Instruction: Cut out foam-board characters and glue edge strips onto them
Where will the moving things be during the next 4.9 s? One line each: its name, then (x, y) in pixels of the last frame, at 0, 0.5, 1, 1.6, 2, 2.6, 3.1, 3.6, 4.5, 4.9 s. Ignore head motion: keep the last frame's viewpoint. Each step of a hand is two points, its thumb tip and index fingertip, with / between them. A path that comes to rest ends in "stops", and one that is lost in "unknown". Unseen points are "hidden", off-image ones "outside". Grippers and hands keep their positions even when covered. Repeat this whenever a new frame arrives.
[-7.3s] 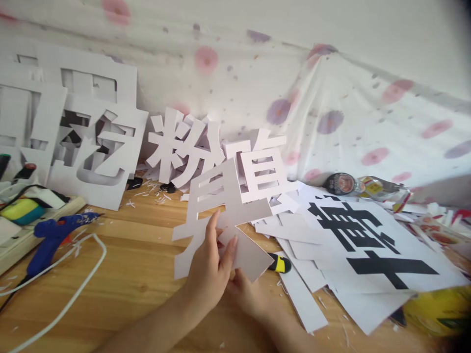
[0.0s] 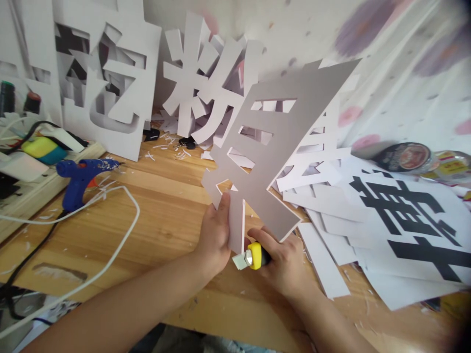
white foam-board character with three slots: (263, 165) (266, 166) (266, 165) (267, 166) (266, 166) (269, 166) (268, 166) (274, 171) stops
yellow and black utility knife: (255, 257) (256, 257) (255, 259) (255, 256) (258, 253) (256, 255) (262, 245) (259, 253) stops
left hand: (228, 190)/(235, 203) (229, 191)/(235, 202) (230, 192)/(237, 206) (230, 193)/(235, 202) (229, 191)/(237, 202) (230, 193)/(236, 205) (231, 193)/(238, 200) (235, 195)/(239, 203) stops
right hand: (252, 241)/(246, 241) (257, 246)/(248, 241) (253, 244)/(245, 241) (254, 242)/(245, 238) (256, 241)/(249, 235) (254, 240)/(245, 237) (262, 236)/(256, 237) (255, 246)/(248, 242) (258, 244)/(255, 245) (258, 239)/(260, 247)

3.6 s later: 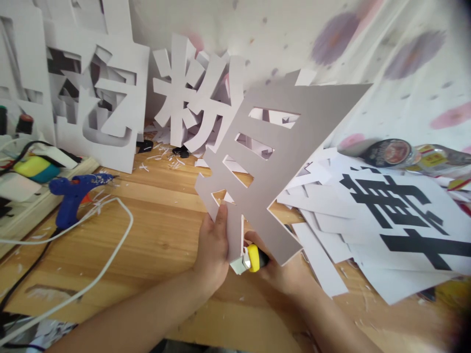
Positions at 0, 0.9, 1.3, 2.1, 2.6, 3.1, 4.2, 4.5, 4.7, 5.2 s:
white foam-board character with three slots: (262, 176) (263, 179) (262, 177) (263, 176) (264, 177) (265, 176) (269, 181) (267, 180) (271, 183) (273, 184)
yellow and black utility knife: (254, 258) (255, 256) (255, 256) (253, 254) (256, 249) stops
right hand: (250, 250)/(243, 248) (253, 249)/(250, 249) (252, 243)/(255, 251) (251, 247)/(249, 248) (262, 244)/(257, 248) stops

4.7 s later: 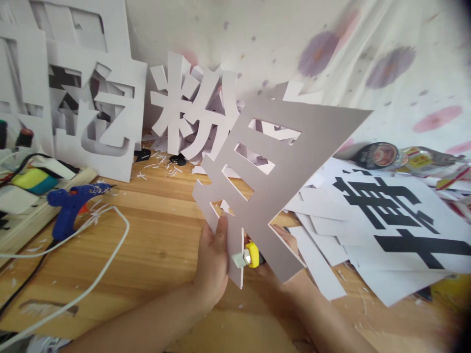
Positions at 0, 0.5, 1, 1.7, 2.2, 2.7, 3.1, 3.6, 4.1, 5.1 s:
white foam-board character with three slots: (263, 189) (266, 190) (262, 188) (268, 190) (270, 194) (269, 192) (271, 192) (220, 173) (220, 178) (221, 171)
yellow and black utility knife: (252, 255) (253, 253) (254, 250) (255, 251) (256, 250) (256, 251) (254, 239) (272, 225) (275, 229) (303, 253)
left hand: (228, 214)/(231, 222) (228, 215)/(231, 220) (226, 214)/(231, 220) (229, 217)/(232, 215) (231, 218)/(236, 216) (230, 218)/(237, 218) (229, 217)/(233, 213) (198, 207)/(198, 203) (197, 200)/(192, 195) (200, 196)/(193, 192)

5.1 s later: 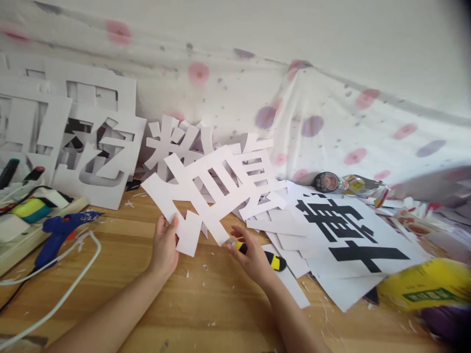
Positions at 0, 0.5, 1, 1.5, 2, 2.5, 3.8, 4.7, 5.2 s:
white foam-board character with three slots: (199, 196) (216, 200) (210, 201) (214, 205) (211, 212) (204, 200) (215, 204) (219, 209) (201, 200)
yellow and black utility knife: (256, 255) (264, 257) (264, 257) (264, 257) (264, 257) (236, 245) (200, 262) (207, 252) (229, 254)
left hand: (182, 215)/(177, 213) (172, 212)/(174, 211) (207, 237)/(221, 244) (207, 252)/(217, 242) (201, 234)/(202, 234) (186, 224)/(193, 228) (194, 229)/(207, 231) (196, 234)/(209, 241) (185, 223)/(187, 219)
right hand: (229, 244)/(231, 228) (245, 233)/(242, 229) (242, 233)/(238, 228) (240, 233)/(235, 229) (243, 239)/(238, 232) (236, 252)/(236, 243) (199, 280)/(206, 263) (212, 261)/(216, 253) (222, 259)/(230, 246)

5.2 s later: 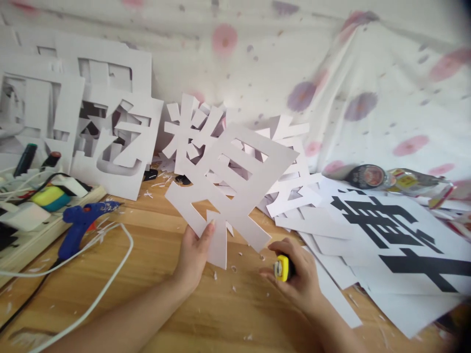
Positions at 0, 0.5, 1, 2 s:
white foam-board character with three slots: (230, 194) (240, 194) (243, 198) (238, 199)
yellow and black utility knife: (282, 268) (291, 253) (290, 254) (285, 248)
left hand: (213, 221)/(211, 215) (222, 232)/(214, 233) (213, 233)/(216, 235) (232, 259)/(236, 254)
right hand: (261, 268)/(270, 252) (272, 247)/(269, 242) (271, 249)/(271, 245) (270, 246)/(271, 236)

